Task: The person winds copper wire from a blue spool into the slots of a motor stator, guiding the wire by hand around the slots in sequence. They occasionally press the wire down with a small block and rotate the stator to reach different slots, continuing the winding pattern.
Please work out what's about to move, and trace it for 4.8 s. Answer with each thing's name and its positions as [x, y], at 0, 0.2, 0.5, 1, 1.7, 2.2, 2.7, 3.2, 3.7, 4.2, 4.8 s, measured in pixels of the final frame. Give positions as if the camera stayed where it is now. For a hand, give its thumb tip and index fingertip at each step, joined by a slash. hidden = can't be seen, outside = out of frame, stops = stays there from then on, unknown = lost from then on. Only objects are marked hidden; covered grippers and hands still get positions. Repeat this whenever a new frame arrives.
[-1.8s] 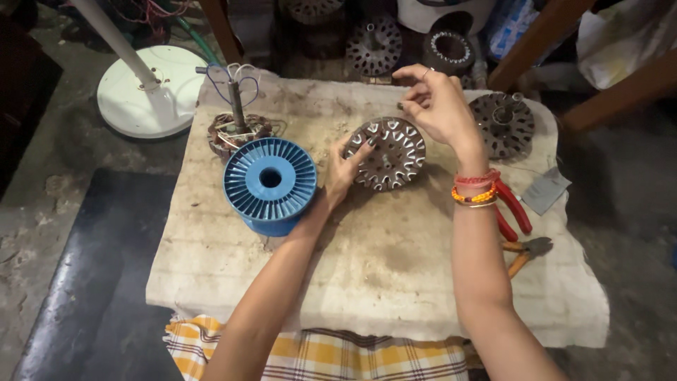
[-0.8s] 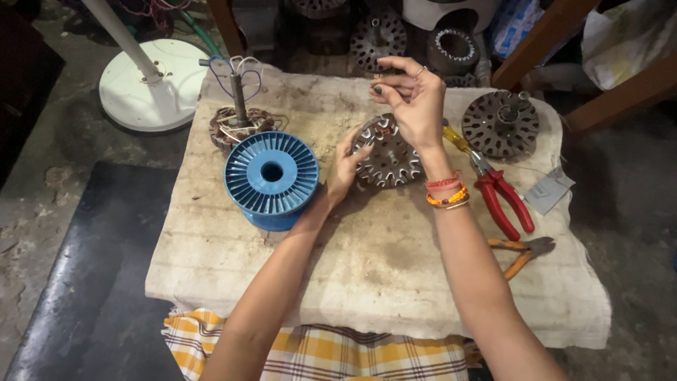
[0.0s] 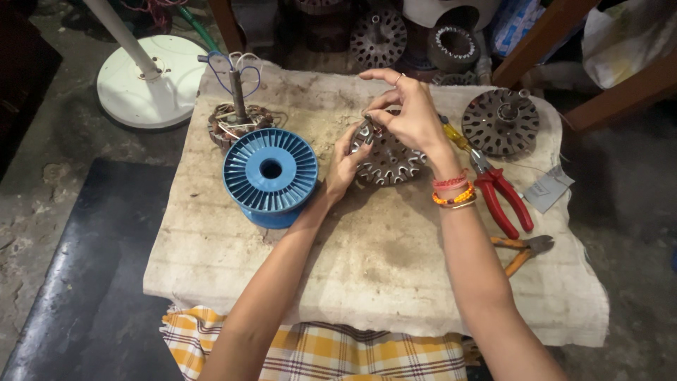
thin copper wire: [367, 119] [365, 119] [394, 92] [388, 116] [388, 112] [383, 107] [370, 110] [369, 109] [384, 104] [379, 117] [380, 107]
left hand: [370, 145]/[369, 124] [370, 145]/[368, 123] [372, 144]/[372, 123] [371, 145]/[371, 124] [372, 145]/[371, 125] [372, 145]/[371, 122] [368, 144]/[369, 123] [354, 144]/[364, 122] [362, 146]/[367, 123] stops
right hand: [370, 114]/[361, 76] [366, 111]/[359, 75] [400, 73]/[407, 38] [387, 115]/[384, 67] [396, 105]/[381, 80] [385, 92]/[377, 69] [374, 97]/[367, 73] [370, 101]/[367, 80] [384, 92]/[386, 59] [385, 120]/[375, 94] [386, 96]/[376, 82]

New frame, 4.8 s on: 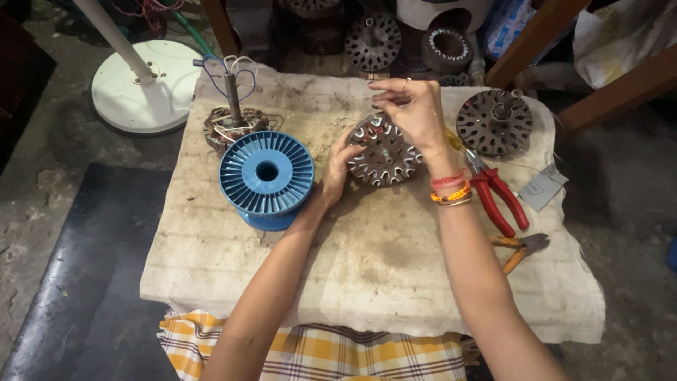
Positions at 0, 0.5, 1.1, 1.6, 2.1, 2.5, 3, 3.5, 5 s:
thin copper wire: [376, 109] [358, 113] [368, 117] [385, 111] [380, 102] [367, 108] [374, 102] [372, 126] [358, 114]
right hand: [381, 98]/[371, 84] [360, 102]/[353, 88] [368, 108]/[368, 66] [392, 106]/[378, 87] [385, 89]/[375, 74] [369, 98]/[367, 73] [379, 86]/[380, 69] [375, 128]/[365, 85] [361, 104]/[358, 81]

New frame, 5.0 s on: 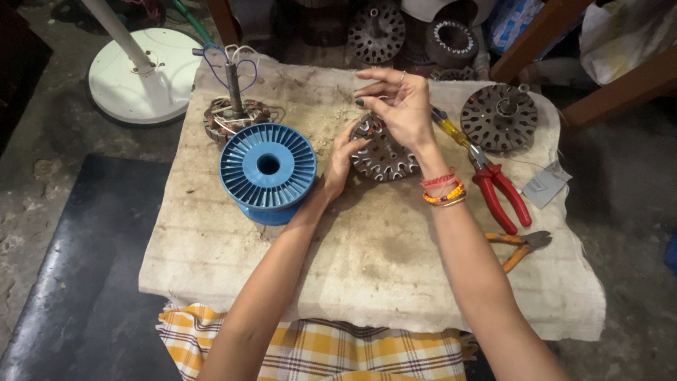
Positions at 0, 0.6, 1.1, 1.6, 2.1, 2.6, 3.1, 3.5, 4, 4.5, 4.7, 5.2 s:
thin copper wire: [361, 107] [376, 107] [386, 110] [386, 100] [389, 94] [364, 103] [392, 87] [379, 124] [391, 108] [366, 104] [370, 104] [400, 89]
right hand: [363, 98]/[361, 73] [380, 94]/[378, 54] [392, 106]/[382, 84] [393, 87]/[379, 71] [394, 82]/[381, 70] [366, 91]/[364, 68] [393, 68]/[400, 44] [384, 147]/[366, 93] [402, 102]/[385, 86] [374, 93]/[363, 75] [379, 96]/[369, 73] [406, 74]/[408, 54]

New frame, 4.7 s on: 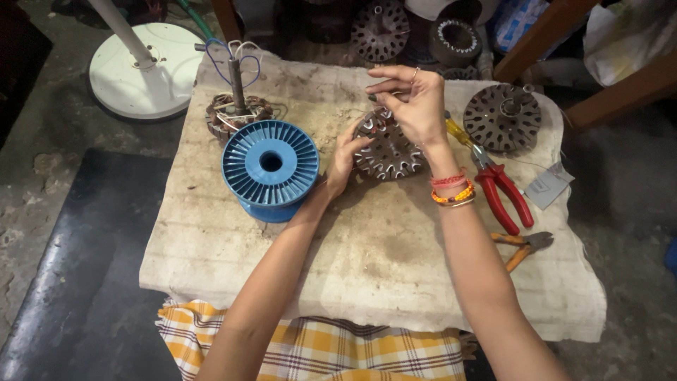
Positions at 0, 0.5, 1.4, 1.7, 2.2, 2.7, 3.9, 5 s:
thin copper wire: [372, 103] [403, 88] [392, 106] [390, 104] [377, 98] [379, 101] [391, 99] [374, 104]
right hand: [381, 94]/[372, 71] [409, 73]/[411, 52] [399, 101]/[388, 77] [401, 100]/[388, 78] [387, 85]/[375, 72] [384, 87]/[382, 67] [398, 87]/[390, 63] [377, 89]/[378, 65]

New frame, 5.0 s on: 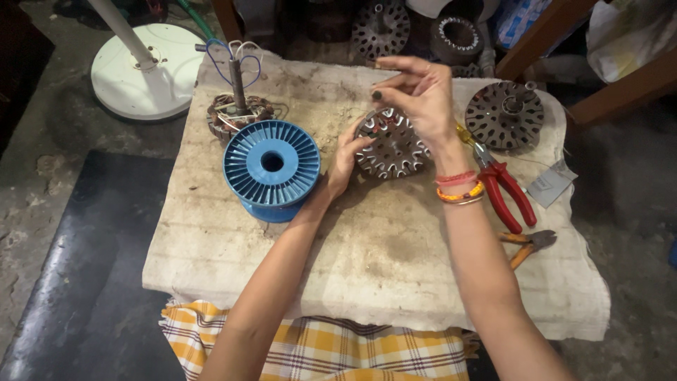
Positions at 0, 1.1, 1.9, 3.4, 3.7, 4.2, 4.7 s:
thin copper wire: [376, 103] [396, 98] [375, 96] [395, 105] [397, 104] [372, 106] [379, 103]
right hand: [379, 88]/[380, 63] [401, 87]/[395, 59] [378, 85]/[379, 56] [402, 103]/[392, 81] [404, 99]/[391, 75] [378, 97]/[367, 76] [382, 94]/[376, 70]

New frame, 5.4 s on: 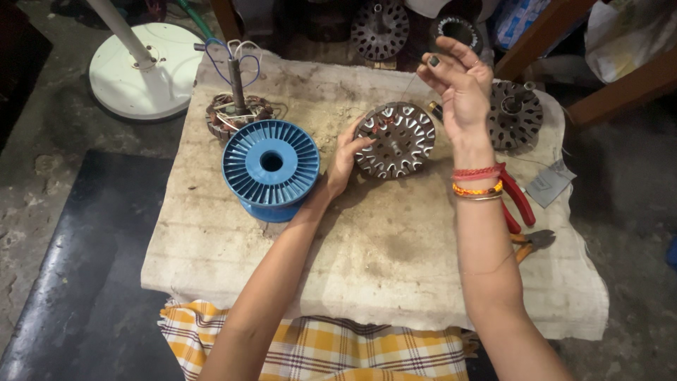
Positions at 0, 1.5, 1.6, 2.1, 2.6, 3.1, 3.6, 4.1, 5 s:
thin copper wire: [418, 74] [366, 105] [363, 106] [383, 96] [410, 73] [394, 109] [396, 100] [369, 101] [385, 115]
right hand: [430, 58]/[436, 40] [376, 100]/[364, 94] [371, 98]/[361, 92] [390, 86]/[383, 78] [420, 62]/[416, 51] [399, 110]/[391, 98] [402, 91]/[394, 82] [375, 90]/[365, 85] [396, 122]/[391, 101]

